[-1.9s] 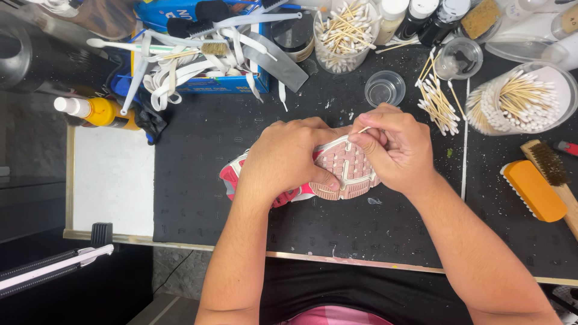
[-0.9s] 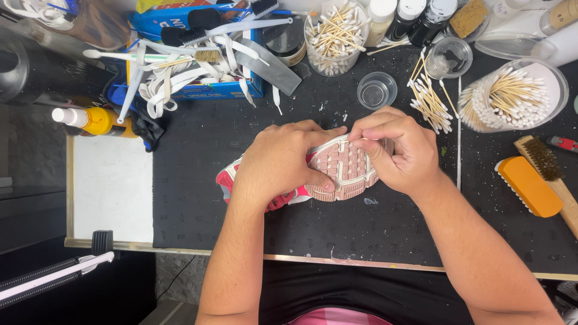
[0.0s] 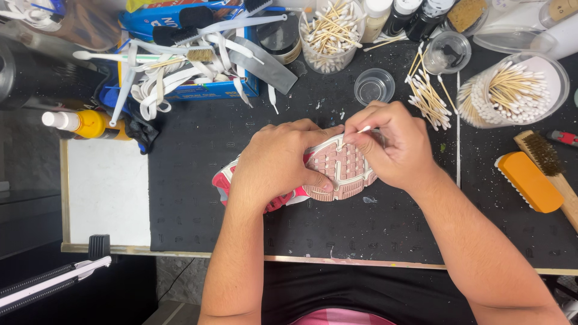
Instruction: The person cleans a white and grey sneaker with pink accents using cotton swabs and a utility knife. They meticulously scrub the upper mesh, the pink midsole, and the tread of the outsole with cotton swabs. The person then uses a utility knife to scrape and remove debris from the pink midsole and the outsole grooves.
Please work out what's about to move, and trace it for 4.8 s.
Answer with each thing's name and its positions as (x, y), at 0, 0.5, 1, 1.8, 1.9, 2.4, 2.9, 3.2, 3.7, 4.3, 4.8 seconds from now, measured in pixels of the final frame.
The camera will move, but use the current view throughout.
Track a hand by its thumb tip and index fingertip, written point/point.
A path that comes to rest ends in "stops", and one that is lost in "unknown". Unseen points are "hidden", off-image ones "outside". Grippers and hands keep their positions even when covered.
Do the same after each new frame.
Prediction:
wooden cotton swab: (357, 135) (357, 151) (343, 167) (343, 179) (348, 175) (393, 92) (393, 92) (398, 98) (351, 169) (344, 176) (344, 176)
left hand: (329, 193)/(341, 130) (324, 192)/(338, 129) (322, 191)/(338, 128) (319, 187)/(338, 129) (319, 186)/(338, 128) (323, 183)/(340, 126) (325, 185)/(341, 126) (325, 184)/(342, 125) stops
right hand: (353, 135)/(369, 125) (354, 151)/(366, 141) (347, 167)/(347, 160) (351, 177)/(344, 176) (353, 175)/(346, 173) (393, 87)/(407, 91) (388, 90)/(400, 91) (398, 94)/(414, 91) (351, 175)/(351, 168) (347, 178)/(347, 174) (349, 176)/(347, 174)

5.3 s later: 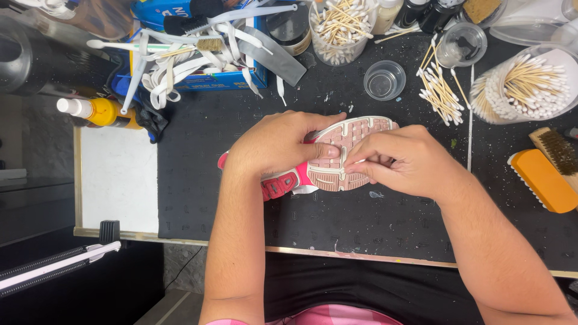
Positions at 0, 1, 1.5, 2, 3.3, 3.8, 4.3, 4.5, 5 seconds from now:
wooden cotton swab: (356, 163) (332, 184) (365, 179) (385, 164) (384, 169) (378, 169) (388, 166) (380, 172) (392, 185)
left hand: (335, 159)/(343, 117) (336, 156)/(342, 118) (336, 157)/(340, 120) (338, 156)/(343, 120) (339, 154)/(343, 118) (339, 154)/(345, 117) (339, 153)/(344, 117) (340, 153)/(346, 117) (337, 143)/(341, 109)
right hand: (356, 168)/(353, 163) (340, 185)/(341, 179) (370, 176)/(371, 170) (388, 167)/(390, 159) (381, 170)/(383, 163) (378, 170)/(380, 163) (381, 166)/(384, 160) (378, 174)/(381, 166) (385, 185)/(390, 177)

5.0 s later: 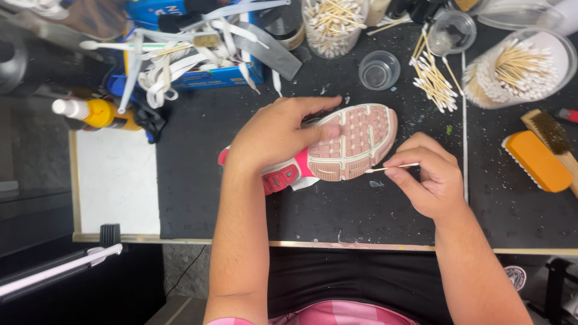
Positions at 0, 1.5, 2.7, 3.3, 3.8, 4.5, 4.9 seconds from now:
white and grey sneaker with pink sole: (310, 148) (309, 166) (297, 166) (297, 161) (306, 155) (306, 155) (303, 150)
wooden cotton swab: (392, 168) (386, 163) (405, 174) stops
grey and red utility knife: (570, 116) (570, 116) hidden hidden hidden (360, 189) (355, 185)
left hand: (336, 131)/(338, 97) (318, 182)/(324, 166) (298, 209)/(264, 157) (293, 202)/(276, 156) (296, 199)/(274, 150) (299, 191)/(276, 144) (298, 188)/(275, 143)

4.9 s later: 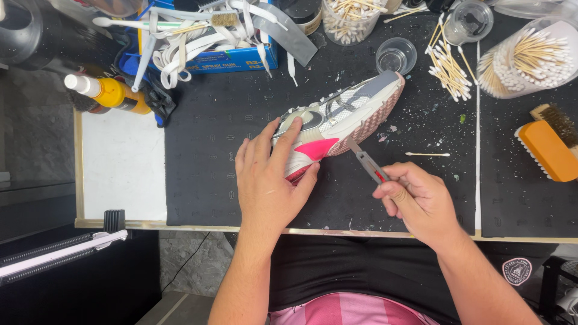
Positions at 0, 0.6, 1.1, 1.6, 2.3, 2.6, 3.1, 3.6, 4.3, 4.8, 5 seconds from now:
right hand: (386, 185)/(380, 174) (383, 178)/(384, 177) (374, 180)/(382, 161) (374, 177)/(379, 158) (378, 178)/(382, 159) (374, 178)/(377, 160) (372, 177)/(375, 160) (368, 177)/(369, 162) (365, 179)/(369, 165) stops

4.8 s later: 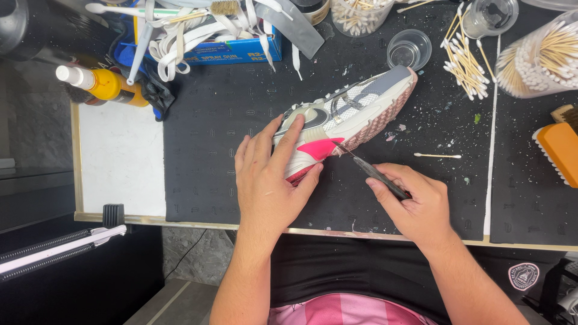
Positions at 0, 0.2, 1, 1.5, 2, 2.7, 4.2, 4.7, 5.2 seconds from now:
grey and red utility knife: (378, 176) (376, 174) (370, 175) (394, 180) (391, 176) (376, 170) (373, 171) stops
left hand: (320, 169)/(300, 117) (321, 168)/(301, 116) (322, 168)/(302, 117) (320, 168)/(305, 124) (333, 155)/(325, 149) (326, 152)/(321, 149) (337, 152)/(314, 170) (334, 154)/(317, 144) (338, 156)/(335, 146)
right hand: (372, 180)/(378, 166) (371, 180)/(376, 166) (365, 180)/(369, 167) (389, 183)/(395, 170) (392, 182)/(400, 168) (379, 178)/(385, 165) (374, 177)/(380, 166) stops

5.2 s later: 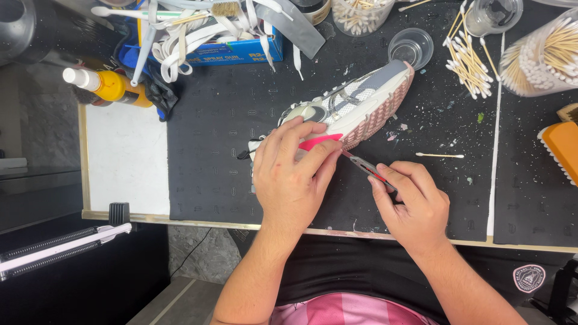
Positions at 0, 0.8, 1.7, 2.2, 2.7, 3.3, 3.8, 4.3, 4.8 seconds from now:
grey and red utility knife: (372, 172) (370, 171) (369, 170) (367, 169) (366, 169) (370, 169) (374, 166) (387, 165) (388, 164)
left hand: (339, 156)/(335, 146) (331, 155)/(323, 153) (322, 153)/(317, 141) (322, 152)/(317, 144) (322, 153)/(317, 146) (322, 153)/(317, 146) (327, 153)/(321, 143) (334, 149)/(330, 143) (330, 137)/(323, 135)
right hand: (373, 179)/(380, 168) (372, 181)/(379, 169) (370, 178)/(378, 166) (368, 177)/(376, 164) (368, 180)/(376, 167) (372, 179)/(380, 165) (375, 174)/(382, 161) (391, 184)/(397, 164) (391, 182)/(398, 163)

